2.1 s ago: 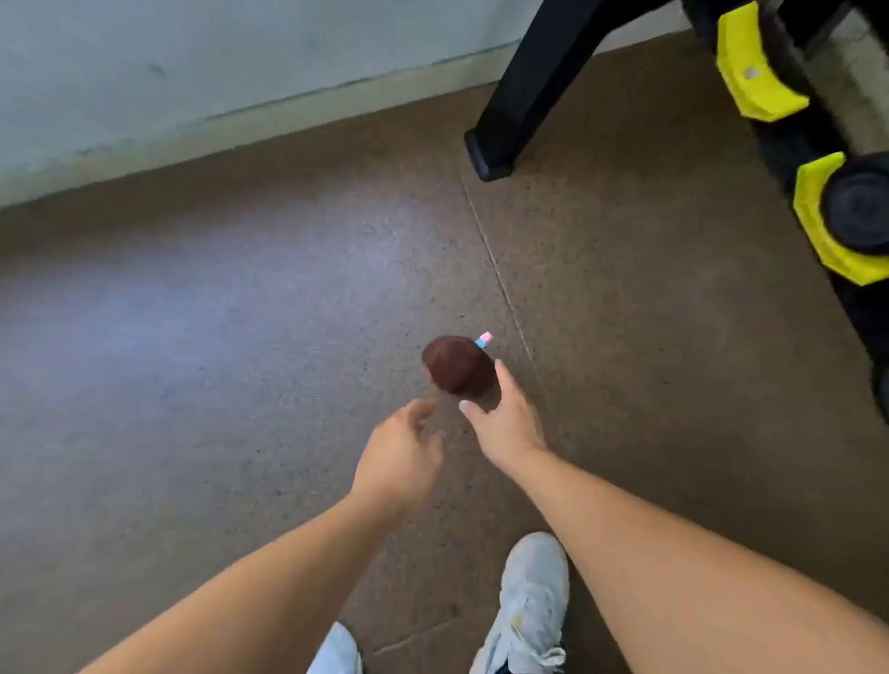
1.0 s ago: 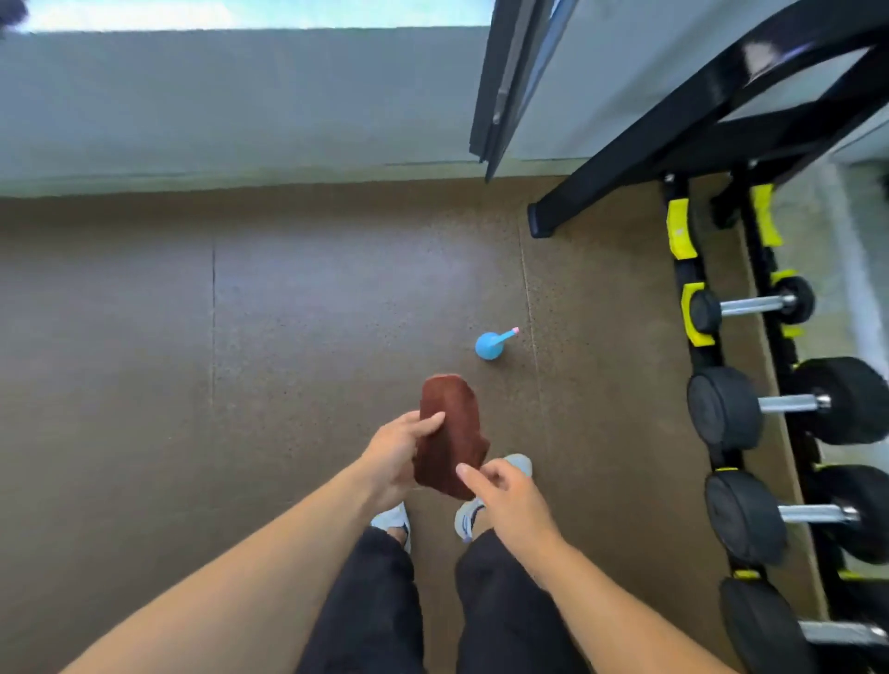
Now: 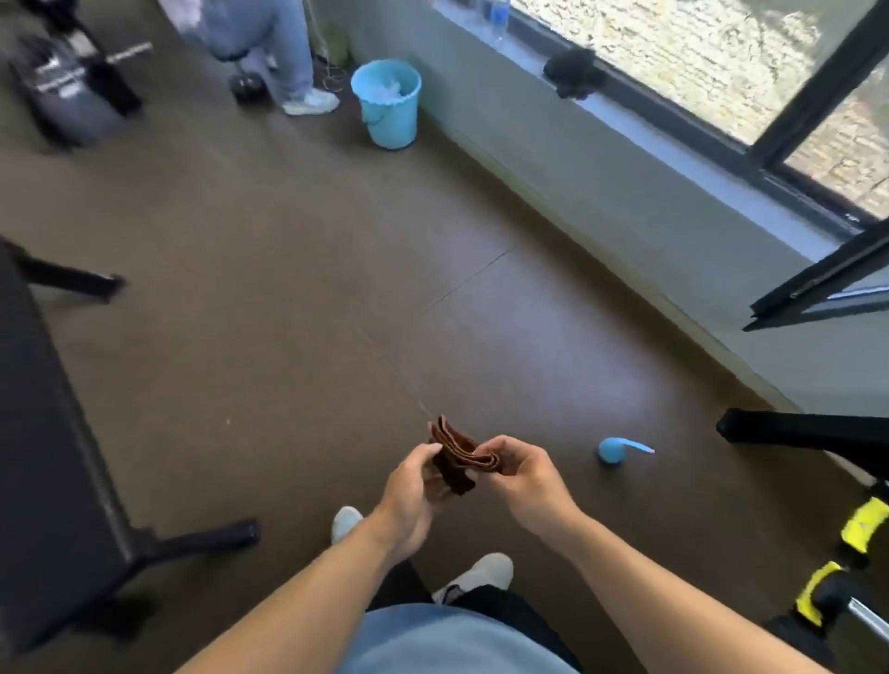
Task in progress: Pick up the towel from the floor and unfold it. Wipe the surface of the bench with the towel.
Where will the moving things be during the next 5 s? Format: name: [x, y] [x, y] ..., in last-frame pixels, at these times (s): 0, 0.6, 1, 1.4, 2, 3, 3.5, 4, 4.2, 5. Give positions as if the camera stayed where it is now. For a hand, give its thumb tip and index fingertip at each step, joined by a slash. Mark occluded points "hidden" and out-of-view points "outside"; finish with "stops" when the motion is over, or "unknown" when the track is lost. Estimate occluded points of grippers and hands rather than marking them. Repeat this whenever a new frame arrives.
brown towel: [457, 453] [91, 639] outside outside outside outside outside [19, 590] [42, 582] [15, 502]
left hand: [434, 452]/[461, 456] [89, 622]/[107, 611] outside outside outside outside outside outside [13, 615]/[2, 590] [6, 519]/outside
right hand: [471, 477]/[473, 468] outside outside outside outside outside outside [55, 559]/[81, 524] [39, 576]/[77, 537] [13, 500]/[12, 476]

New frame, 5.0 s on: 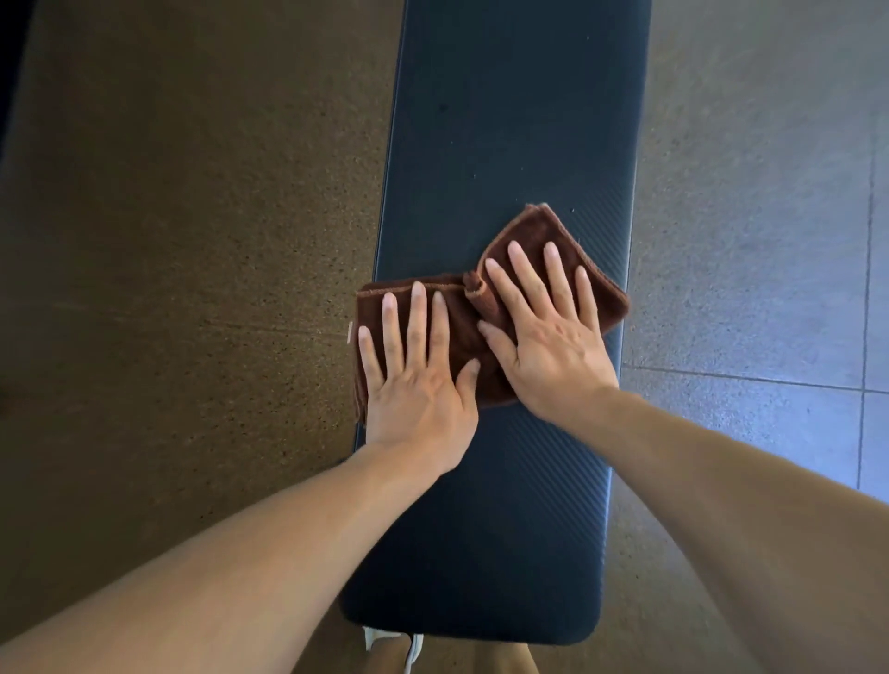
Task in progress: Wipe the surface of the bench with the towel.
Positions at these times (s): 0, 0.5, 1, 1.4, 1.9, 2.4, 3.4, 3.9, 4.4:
brown towel: [481, 322] [487, 135] [491, 176] [476, 319] [444, 516] [425, 563] [396, 212] [387, 342] [483, 577]
left hand: [467, 355]/[426, 290] [485, 176]/[452, 107] [488, 208]/[462, 132] [475, 362]/[452, 282] [446, 563]/[419, 482] [431, 629]/[382, 568] [400, 249]/[363, 222] [413, 383]/[346, 354] [544, 619]/[456, 587]
right hand: [488, 320]/[496, 261] [493, 136]/[483, 73] [503, 172]/[500, 114] [490, 326]/[490, 260] [456, 532]/[455, 456] [448, 573]/[431, 500] [377, 212]/[356, 176] [381, 346]/[349, 298] [492, 571]/[440, 527]

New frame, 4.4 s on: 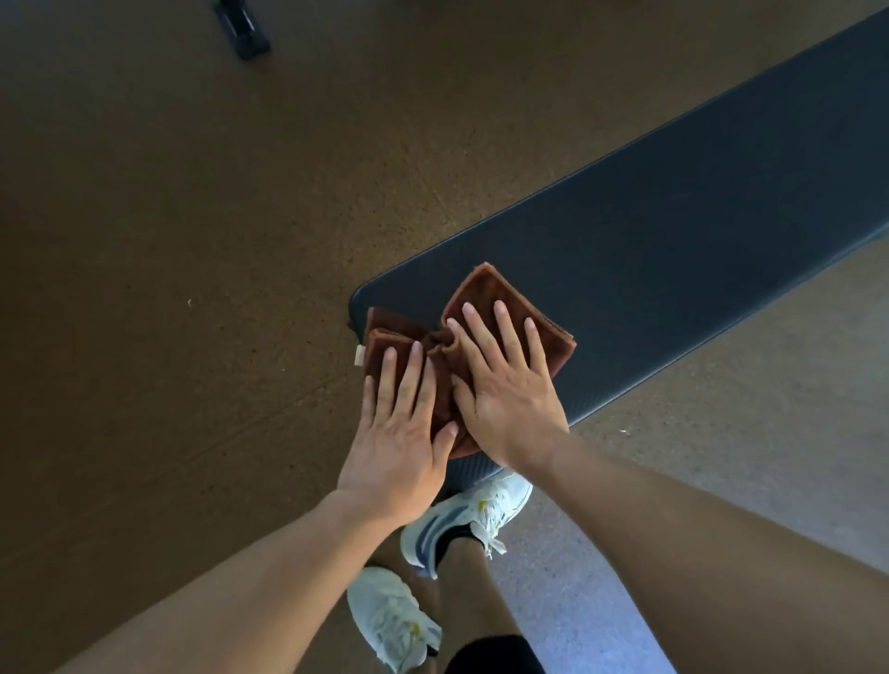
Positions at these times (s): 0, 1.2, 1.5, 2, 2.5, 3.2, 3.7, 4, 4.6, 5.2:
brown towel: [447, 367] [664, 247] [692, 176] [697, 115] [686, 232] [482, 401] [598, 290] [759, 167] outside [808, 84]
left hand: [455, 425]/[425, 354] [658, 276]/[648, 208] [694, 211]/[679, 145] [711, 124]/[679, 86] [710, 271]/[672, 217] [513, 451]/[461, 418] [617, 316]/[575, 274] [789, 210]/[751, 159] [810, 160]/[742, 106] [805, 220]/[722, 124]
right hand: [454, 371]/[456, 316] [693, 235]/[710, 206] [716, 160]/[725, 124] [715, 84]/[704, 75] [700, 230]/[675, 190] [493, 404]/[448, 375] [612, 274]/[574, 251] [791, 129]/[756, 111] outside [780, 122]/[748, 84]

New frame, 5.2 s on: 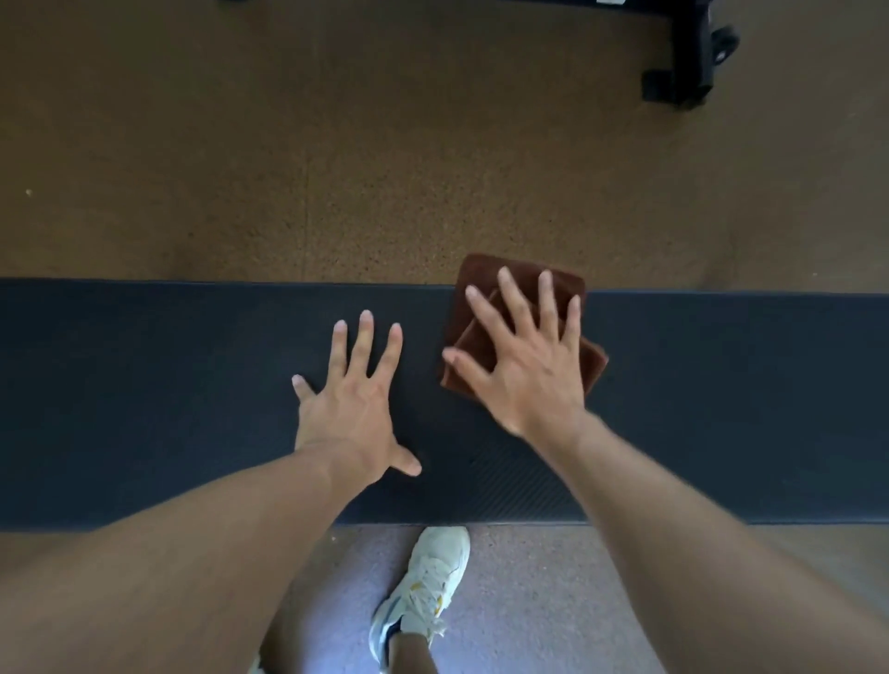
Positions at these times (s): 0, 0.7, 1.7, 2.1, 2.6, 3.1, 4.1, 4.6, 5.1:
brown towel: [517, 327] [509, 371] [568, 357] [602, 383] [666, 477] [711, 384] [735, 439] [531, 457] [829, 477]
left hand: [421, 464]/[389, 317] [419, 463]/[389, 317] [453, 480]/[436, 383] [511, 520]/[502, 430] [578, 480]/[587, 339] [636, 496]/[613, 336] [625, 499]/[601, 388] [483, 550]/[455, 478] [786, 512]/[744, 396]
right hand: [450, 350]/[473, 289] [457, 393]/[475, 340] [529, 371]/[543, 329] [564, 385]/[569, 344] [634, 504]/[630, 465] [683, 409]/[682, 368] [706, 450]/[709, 403] [492, 526]/[495, 443] [801, 494]/[803, 450]

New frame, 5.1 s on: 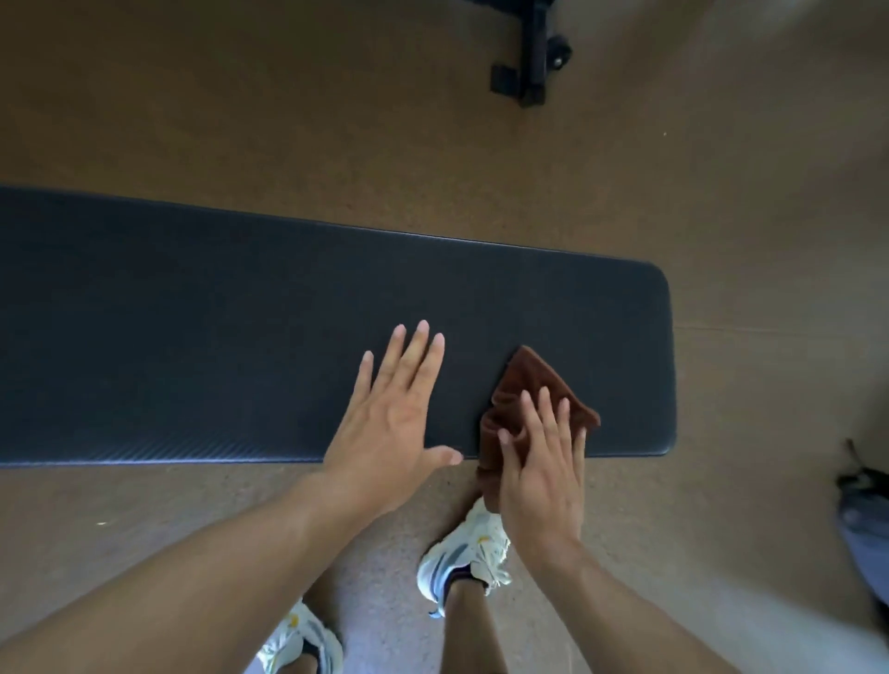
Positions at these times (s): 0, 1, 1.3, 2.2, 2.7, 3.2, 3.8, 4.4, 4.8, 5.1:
brown towel: [533, 414] [564, 281] [596, 394] [652, 412] [623, 276] [589, 368] [674, 357] [655, 353] [627, 333] [622, 338]
left hand: [468, 439]/[427, 323] [523, 425]/[474, 282] [530, 430]/[480, 283] [534, 432]/[481, 281] [525, 435]/[480, 284] [576, 356]/[584, 327] [605, 332]/[575, 322] [555, 386]/[531, 323] [531, 401]/[527, 323] [537, 399]/[533, 326]
right hand: [505, 429]/[522, 393] [535, 267]/[541, 237] [574, 416]/[577, 378] [647, 408]/[664, 383] [640, 212]/[632, 220] [648, 307]/[592, 310] [772, 288]/[749, 327] [649, 419]/[642, 388] [596, 293]/[617, 259] [590, 311]/[612, 273]

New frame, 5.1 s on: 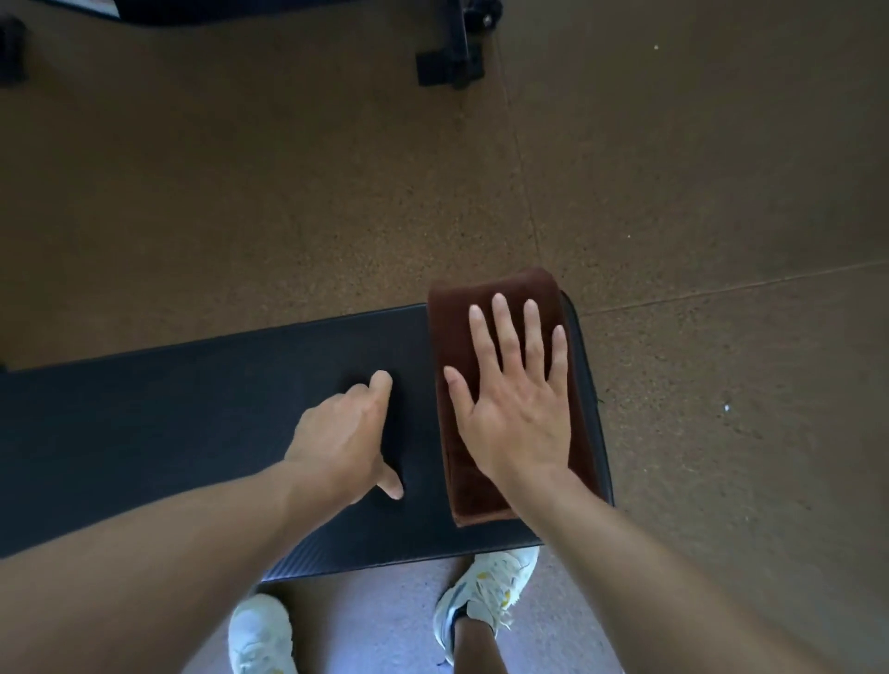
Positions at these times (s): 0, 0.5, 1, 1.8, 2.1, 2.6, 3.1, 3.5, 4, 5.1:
brown towel: [508, 393] [490, 412] [102, 465] [553, 400] [536, 451] [16, 507] [39, 426] [331, 413] [235, 485] outside
left hand: [405, 490]/[378, 409] [345, 474]/[320, 397] [16, 536]/outside [372, 520]/[318, 358] [371, 508]/[329, 360] outside outside [108, 549]/[27, 420] [78, 521]/[37, 421] outside
right hand: [457, 369]/[486, 311] [449, 388]/[516, 351] [54, 463]/[75, 403] [544, 405]/[561, 353] [495, 487]/[534, 445] outside [9, 447]/[6, 403] [307, 422]/[329, 367] [199, 524]/[249, 479] outside

